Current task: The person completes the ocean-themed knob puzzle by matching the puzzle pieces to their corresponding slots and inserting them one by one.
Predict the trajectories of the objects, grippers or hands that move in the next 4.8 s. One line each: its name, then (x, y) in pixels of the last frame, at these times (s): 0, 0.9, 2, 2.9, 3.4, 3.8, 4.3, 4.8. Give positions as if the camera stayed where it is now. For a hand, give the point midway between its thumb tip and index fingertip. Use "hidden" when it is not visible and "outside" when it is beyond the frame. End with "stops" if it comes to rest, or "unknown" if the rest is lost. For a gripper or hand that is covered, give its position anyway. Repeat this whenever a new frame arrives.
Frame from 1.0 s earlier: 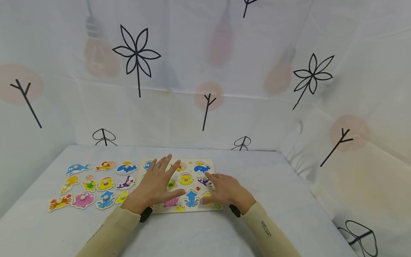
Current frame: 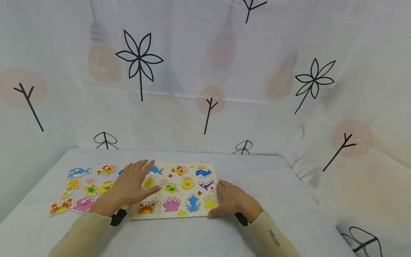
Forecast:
blue whale puzzle piece with yellow spout: (123, 171) (123, 171) (130, 172) (130, 172) (130, 172) (134, 171) (153, 172) (175, 173)
left hand: (162, 176) (137, 175) (135, 175) (134, 174) (135, 174) (140, 171) (157, 172) (179, 173)

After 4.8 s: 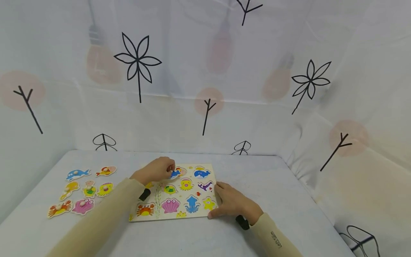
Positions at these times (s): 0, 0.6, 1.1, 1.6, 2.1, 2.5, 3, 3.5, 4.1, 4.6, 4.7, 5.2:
blue whale puzzle piece with yellow spout: (173, 174) (188, 175) (197, 173) (203, 173) stops
left hand: (178, 174) (193, 175) (202, 173) (206, 173) (208, 173) (209, 174) (201, 174) (182, 179) (154, 178) (135, 174) (131, 173) (121, 173)

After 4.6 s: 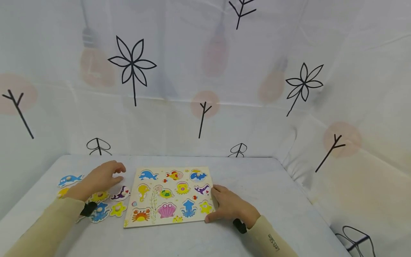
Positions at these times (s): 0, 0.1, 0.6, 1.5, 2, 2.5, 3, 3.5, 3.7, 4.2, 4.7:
red and yellow fish puzzle piece: (101, 176) (101, 176) (101, 176) (104, 175) (104, 174) (104, 175) (107, 173) (127, 173) (137, 175) (159, 177) (170, 176)
left hand: (129, 178) (126, 178) (115, 178) (111, 178) (110, 178) (108, 179) (112, 176) (133, 175) (142, 176) (163, 178) (176, 177)

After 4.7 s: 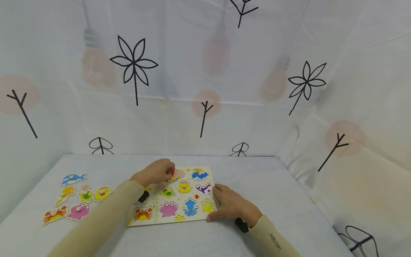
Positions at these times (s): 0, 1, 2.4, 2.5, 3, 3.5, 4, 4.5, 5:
left hand: (177, 177) (183, 175) (171, 172) (165, 173) (141, 178) (115, 178) (89, 178) (77, 182) (76, 182)

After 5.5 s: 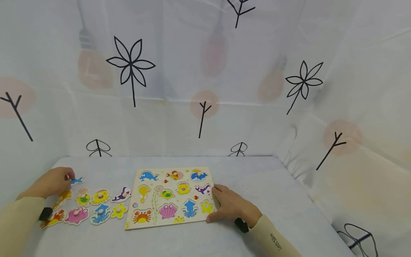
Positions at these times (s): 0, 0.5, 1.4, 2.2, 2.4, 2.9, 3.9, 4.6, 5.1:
light blue spotted dolphin puzzle piece: (73, 181) (73, 181) (104, 178) (133, 178) (139, 179) (145, 179) (151, 177) stops
left hand: (74, 184) (75, 184) (108, 181) (137, 179) (143, 180) (148, 178) (153, 177) stops

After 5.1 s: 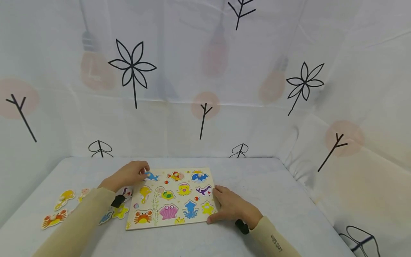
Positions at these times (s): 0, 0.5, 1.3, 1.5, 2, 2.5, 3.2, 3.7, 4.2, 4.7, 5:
purple and white orca puzzle piece: (126, 194) (126, 194) (125, 193) (125, 192) (125, 194) (126, 195) (126, 195) (129, 191) (144, 193) (159, 195) (170, 195)
left hand: (153, 175) (145, 185) (134, 198) (133, 198) (132, 199) (133, 199) (132, 199) (136, 195) (151, 194) (165, 196) (175, 197)

